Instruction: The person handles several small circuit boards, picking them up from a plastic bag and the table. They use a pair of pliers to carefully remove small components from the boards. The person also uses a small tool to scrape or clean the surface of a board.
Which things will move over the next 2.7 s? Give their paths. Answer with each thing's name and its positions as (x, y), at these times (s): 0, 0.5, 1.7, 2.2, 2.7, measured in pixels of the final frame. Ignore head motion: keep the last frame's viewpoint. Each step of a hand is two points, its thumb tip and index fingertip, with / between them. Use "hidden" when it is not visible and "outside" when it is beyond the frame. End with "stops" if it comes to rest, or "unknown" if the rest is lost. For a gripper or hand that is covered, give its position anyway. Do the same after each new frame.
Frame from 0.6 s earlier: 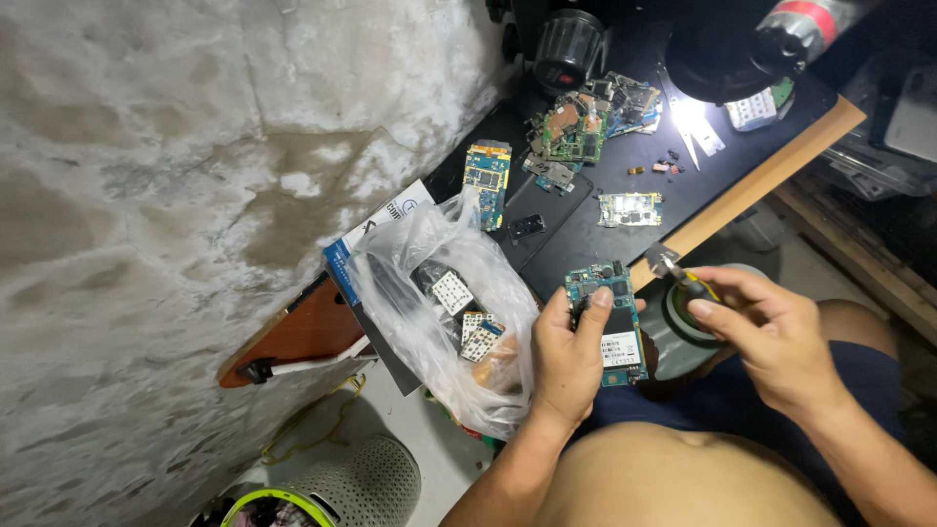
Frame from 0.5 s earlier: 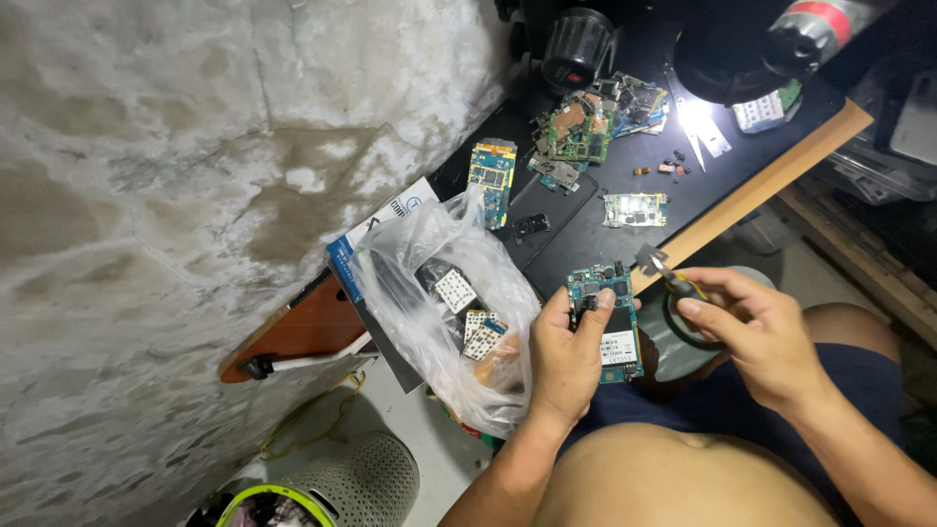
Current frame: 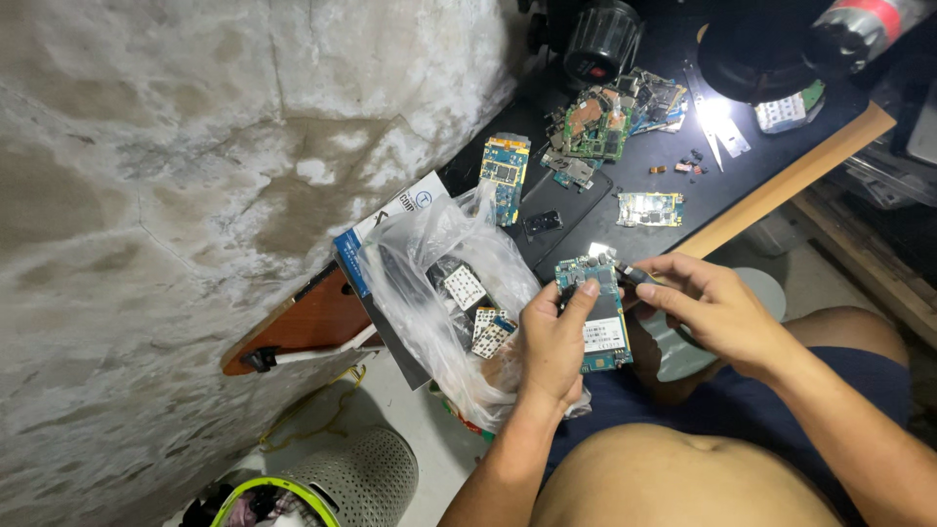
teal circuit board with white label: (593, 312) (583, 300) (604, 307) (608, 309) (640, 295)
black and yellow pliers: (632, 275) (674, 298) (680, 267) (678, 267) (708, 268)
left hand: (592, 285)/(603, 280) (581, 271)/(590, 266) (613, 289)/(618, 278) (620, 293)/(625, 278) (619, 294)/(583, 273)
right hand: (647, 291)/(634, 275) (670, 297)/(665, 305) (643, 293)/(654, 258) (640, 293)/(650, 261) (666, 282)/(683, 256)

